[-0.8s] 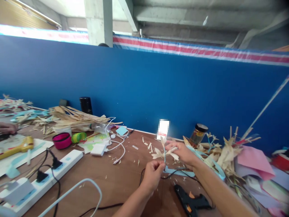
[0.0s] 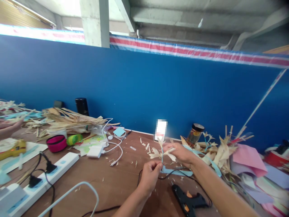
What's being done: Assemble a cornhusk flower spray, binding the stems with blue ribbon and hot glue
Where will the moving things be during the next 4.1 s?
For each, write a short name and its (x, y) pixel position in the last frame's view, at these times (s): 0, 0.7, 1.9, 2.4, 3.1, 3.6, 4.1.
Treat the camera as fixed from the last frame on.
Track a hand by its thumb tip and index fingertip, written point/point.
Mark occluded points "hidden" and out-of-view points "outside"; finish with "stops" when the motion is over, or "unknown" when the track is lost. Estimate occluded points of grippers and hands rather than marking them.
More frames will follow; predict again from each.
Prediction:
cornhusk flower spray: (160, 153) (153, 150) (143, 149) (146, 150) (148, 150) (149, 151) (151, 152)
small cornhusk petal sprig: (171, 155) hidden (173, 154) (173, 153) (168, 152) (159, 150) (161, 151)
light blue ribbon: (200, 157) (195, 161) (201, 163) stops
left hand: (163, 162)/(164, 169) (158, 157)/(160, 159) (147, 156)/(148, 157) (149, 157)/(149, 157) (152, 158)/(153, 158) (156, 160)/(156, 160) (157, 162)/(159, 162)
right hand: (164, 150)/(164, 155) (157, 161)/(157, 160) (166, 143)/(165, 144) (173, 157)/(175, 159) (172, 158)/(171, 161) (160, 158)/(159, 160) (161, 160)/(159, 160)

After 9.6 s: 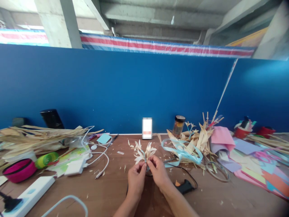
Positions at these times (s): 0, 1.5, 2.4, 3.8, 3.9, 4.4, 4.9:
small cornhusk petal sprig: (150, 151) (151, 151) (151, 151) (149, 151) (149, 151) (150, 151) (161, 145)
right hand: (148, 160)/(148, 163) (148, 159)/(148, 162) (148, 159)/(147, 160) (151, 161)/(149, 163) (151, 161)/(150, 163) (149, 159)/(148, 162) (161, 151)/(161, 154)

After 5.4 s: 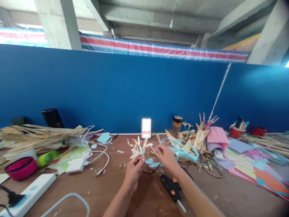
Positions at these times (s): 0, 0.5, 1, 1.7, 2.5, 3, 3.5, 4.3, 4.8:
cornhusk flower spray: (139, 149) (139, 150) (138, 151) (128, 147) (129, 148) (133, 149) (134, 151) (142, 152) (144, 153)
light blue ribbon: (182, 153) (179, 153) (178, 152) (176, 152) (176, 150) (176, 147) (172, 163) (169, 153) (179, 151)
left hand: (145, 158)/(145, 160) (145, 158)/(146, 160) (145, 157)/(145, 158) (133, 151)/(134, 153) (135, 152)/(134, 155) (139, 154)/(138, 156) (142, 156)/(140, 159) (147, 159)/(143, 164) (149, 161)/(144, 167)
right hand: (156, 150)/(155, 153) (148, 163)/(147, 161) (145, 160)/(146, 166) (139, 167)/(138, 161) (153, 162)/(154, 166) (163, 153)/(161, 153) (173, 153)/(170, 153) (171, 161)/(165, 149) (153, 165)/(152, 163)

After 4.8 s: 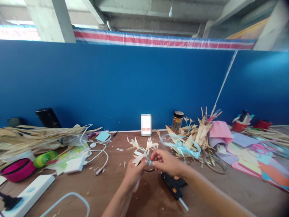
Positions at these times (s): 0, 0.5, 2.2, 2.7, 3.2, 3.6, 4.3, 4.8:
cornhusk flower spray: (143, 152) (147, 155) (137, 148) (138, 147) (136, 147) (136, 149) stops
small cornhusk petal sprig: hidden hidden (159, 137) (163, 137) (169, 132) (145, 145) stops
light blue ribbon: (180, 149) (180, 149) (174, 160) (171, 155) (180, 149) stops
left hand: (149, 160)/(144, 166) (151, 164)/(148, 169) (142, 157)/(143, 159) (142, 157)/(142, 160) (141, 154)/(139, 157) (142, 154)/(141, 158) (144, 155)/(142, 160) (143, 155)/(143, 155)
right hand: (152, 164)/(152, 161) (152, 169)/(154, 169) (160, 142)/(160, 142) (164, 138)/(167, 138) (165, 137)/(167, 138) (144, 153)/(146, 154) stops

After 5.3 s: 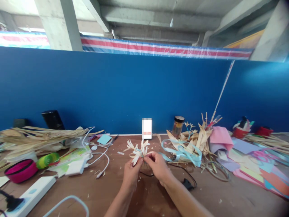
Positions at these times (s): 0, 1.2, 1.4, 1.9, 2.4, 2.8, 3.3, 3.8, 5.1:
left hand: (144, 158)/(143, 160) (143, 159)/(143, 162) (144, 159)/(145, 163) (146, 161)/(145, 163) (145, 159)/(143, 165) (147, 160)/(144, 166) (147, 161)/(143, 167) (146, 160)/(144, 164) (146, 161)/(145, 161)

